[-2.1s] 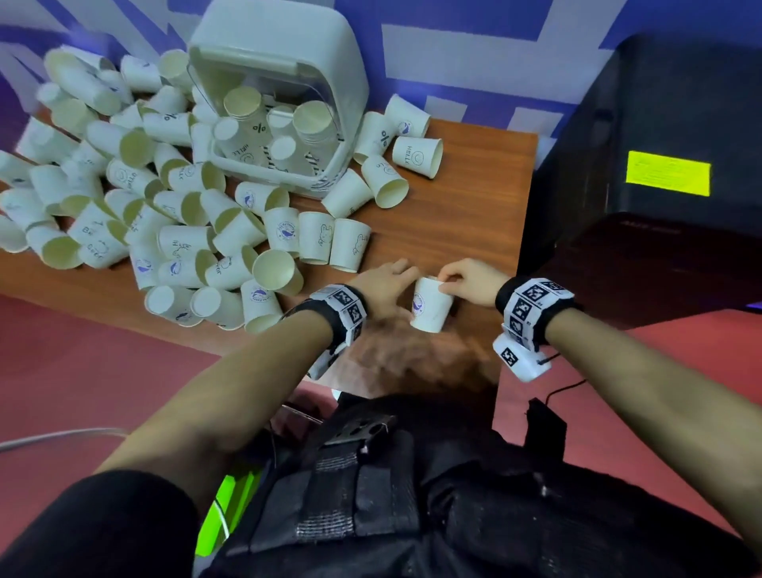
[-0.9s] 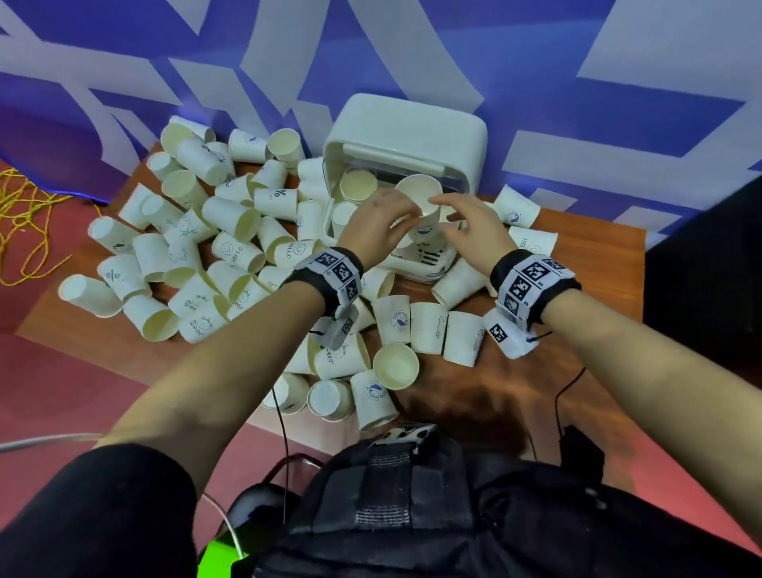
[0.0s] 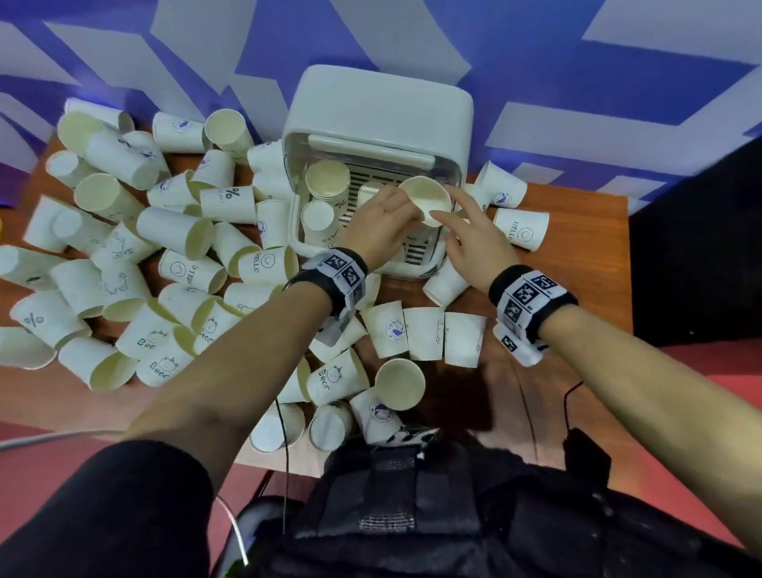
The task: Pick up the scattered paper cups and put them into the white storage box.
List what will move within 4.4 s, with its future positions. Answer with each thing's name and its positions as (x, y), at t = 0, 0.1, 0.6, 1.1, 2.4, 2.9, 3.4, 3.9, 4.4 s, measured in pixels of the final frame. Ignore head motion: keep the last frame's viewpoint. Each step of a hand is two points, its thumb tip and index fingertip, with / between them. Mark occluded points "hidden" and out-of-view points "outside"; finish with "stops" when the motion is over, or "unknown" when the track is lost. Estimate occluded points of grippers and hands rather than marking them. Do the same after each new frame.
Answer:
white HELLO smiley paper cup: (522, 229) (522, 229) (522, 229) (522, 229) (538, 218) (505, 208) (413, 229) (338, 216) (302, 198)
left hand: (414, 219)/(413, 217) (417, 225)/(415, 223) (408, 230)/(417, 218) (445, 246)/(458, 231) (520, 237)/(517, 200) (492, 239)/(482, 194) (400, 259)/(378, 219) (329, 256)/(308, 215) (288, 224)/(272, 188)
right hand: (450, 237)/(433, 218) (450, 238)/(435, 218) (444, 248)/(437, 207) (492, 272)/(487, 249) (559, 244)/(555, 218) (530, 238)/(535, 198) (439, 260)/(444, 208) (373, 250)/(367, 196) (334, 234)/(334, 187)

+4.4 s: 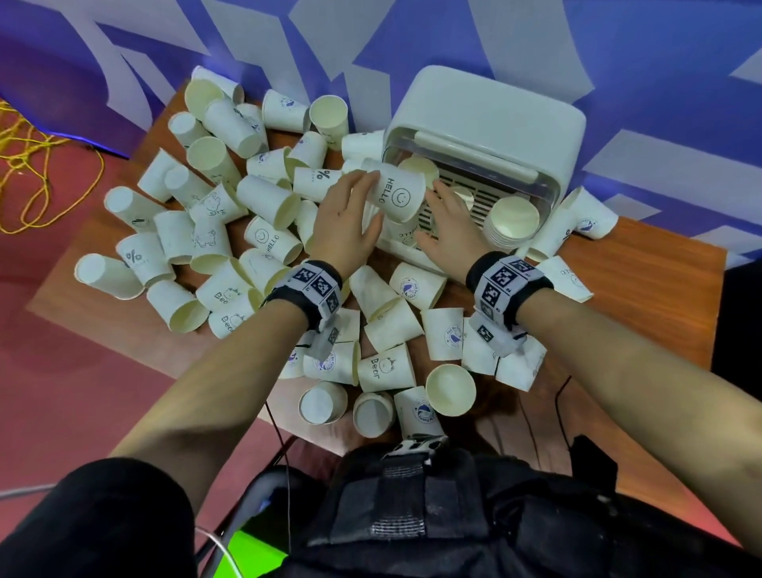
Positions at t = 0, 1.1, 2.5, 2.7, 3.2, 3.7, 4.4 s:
white HELLO smiley paper cup: (394, 191) (402, 213) stops
white paper cup with blue logo: (592, 213) (592, 213) (592, 213) (592, 213) (600, 216) (657, 220) (538, 242)
left hand: (378, 213)/(371, 177) (384, 260)/(402, 214) (586, 255)/(596, 217) (578, 244)/(584, 202) (586, 240)/(590, 200) (630, 253)/(646, 206) (547, 276)/(562, 216)
right hand: (418, 230)/(427, 186) (426, 252)/(409, 212) (615, 267)/(630, 229) (608, 258)/(629, 230) (609, 258)/(615, 229) (661, 275)/(676, 237) (584, 276)/(590, 218)

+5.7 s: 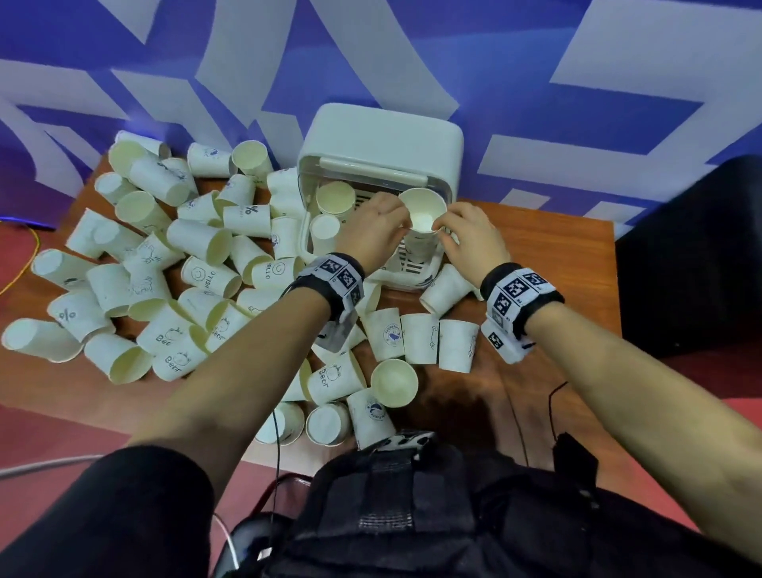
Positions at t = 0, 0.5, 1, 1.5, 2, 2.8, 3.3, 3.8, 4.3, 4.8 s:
white paper cup with line drawing: (457, 346) (457, 346) (457, 346) (457, 346) (457, 346) (457, 346) (457, 346) (468, 338) (487, 335) (451, 295)
left hand: (403, 229)/(401, 228) (398, 227)/(399, 232) (399, 229)/(404, 232) (405, 236)/(409, 236) (406, 244)/(411, 243) (403, 247)/(414, 241) (437, 335)/(441, 315) (468, 351)/(462, 307) (492, 340)/(472, 304) (461, 295)/(422, 265)
right hand: (445, 234)/(437, 229) (441, 238)/(429, 236) (448, 237)/(436, 235) (447, 238)/(442, 235) (446, 255)/(430, 233) (461, 264)/(445, 252) (482, 335)/(482, 312) (478, 340)/(477, 320) (500, 329)/(497, 313) (472, 294)/(462, 272)

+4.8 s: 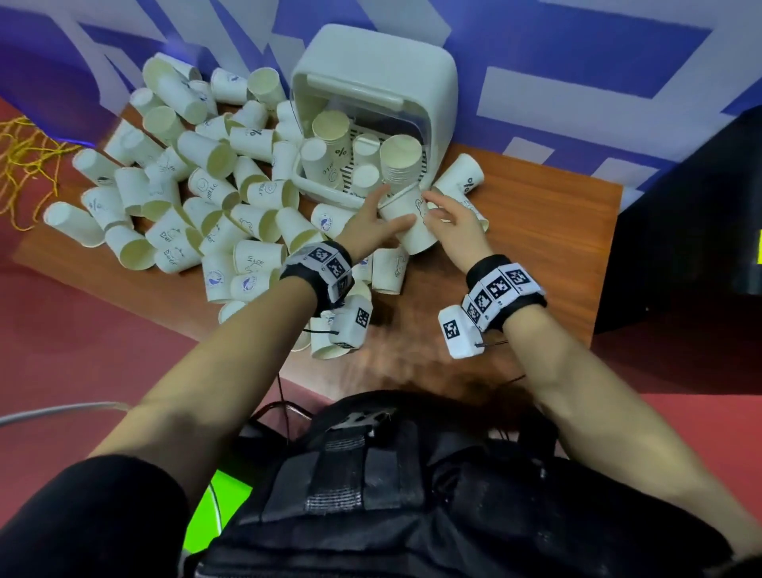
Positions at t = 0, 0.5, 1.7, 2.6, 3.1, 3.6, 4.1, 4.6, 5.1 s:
white paper cup with line drawing: (408, 219) (343, 164) (362, 142) (361, 177) (366, 182) (366, 182) (366, 182) hidden hidden
white paper cup with percent sign: (352, 302) (352, 302) (352, 302) (352, 302) (352, 302) (356, 303) (376, 258) (381, 193) (339, 154)
left hand: (413, 216)/(387, 188) (333, 155)/(321, 125) (353, 153)/(352, 135) (343, 167)/(356, 149) (367, 249)/(379, 232) (347, 327)/(373, 281) (371, 256)/(375, 231) (364, 168)/(370, 174) (323, 172)/(328, 135)
right hand: (424, 216)/(421, 196) (343, 194)/(356, 154) (363, 157)/(368, 124) (362, 165)/(358, 150) (385, 246)/(379, 243) (368, 291)/(374, 287) (390, 238)/(397, 262) (383, 210)/(400, 181) (338, 159)/(355, 130)

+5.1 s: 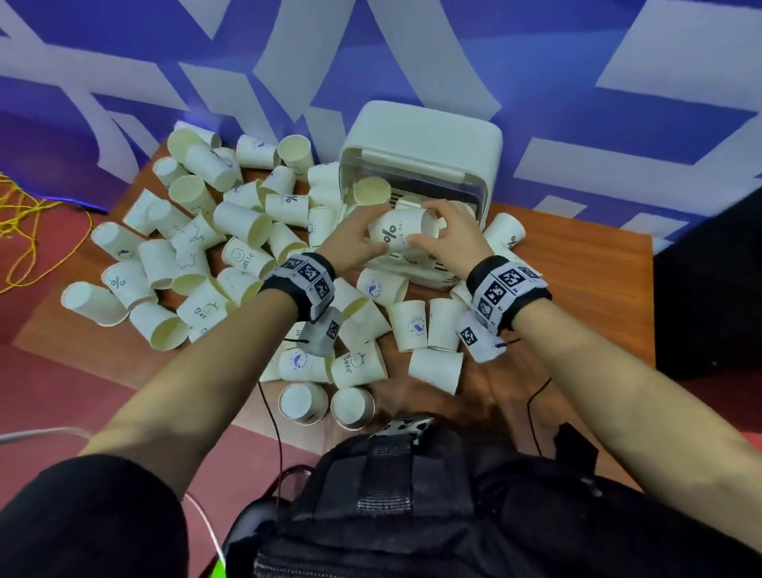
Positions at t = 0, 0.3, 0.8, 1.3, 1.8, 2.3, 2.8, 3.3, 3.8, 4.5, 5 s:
white paper cup with percent sign: (402, 228) (382, 205) (370, 193) (358, 186) (361, 189) (365, 186) (362, 185) (365, 186) stops
left hand: (386, 245)/(388, 208) (365, 226)/(363, 188) (355, 202)/(350, 171) (356, 207)/(357, 213) (357, 206)/(359, 212) (367, 201)/(368, 203) (368, 192)/(367, 199) (370, 202)/(366, 207) (370, 214)/(371, 209) (399, 228)/(405, 219) (490, 257)/(500, 246)
right hand: (409, 235)/(421, 204) (386, 213)/(395, 181) (396, 216)/(385, 191) (398, 214)/(374, 183) (406, 216)/(376, 197) (401, 222)/(382, 196) (397, 220)/(375, 194) (404, 216)/(381, 189) (398, 225)/(380, 196) (445, 245)/(429, 227) (531, 280)/(528, 259)

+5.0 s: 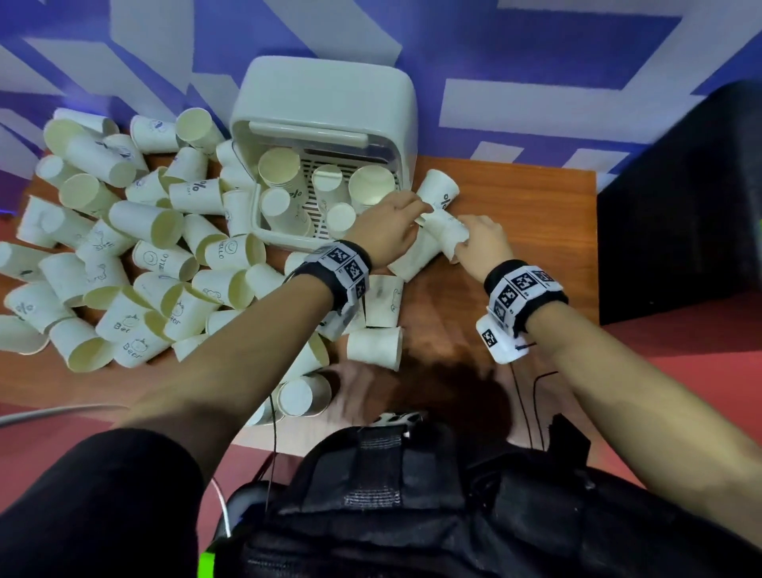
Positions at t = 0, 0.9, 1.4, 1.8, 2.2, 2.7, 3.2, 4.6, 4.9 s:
white HELLO smiley paper cup: (445, 234) (456, 238) (463, 228) (406, 221) (308, 199) (264, 195) (269, 204) (269, 205) (259, 200)
left hand: (412, 227)/(424, 212) (455, 263)/(448, 212) (454, 261)/(452, 197) (399, 261)/(404, 204) (320, 231)/(313, 181) (263, 214)/(245, 166) (265, 213)/(258, 179) (268, 221)/(257, 182) (308, 217)/(310, 183)
right hand: (463, 244)/(461, 220) (469, 247)/(470, 241) (489, 237)/(477, 216) (444, 226)/(423, 207) (316, 206)/(320, 167) (276, 203)/(261, 167) (287, 207)/(266, 177) (308, 215)/(283, 192) (349, 222)/(336, 201)

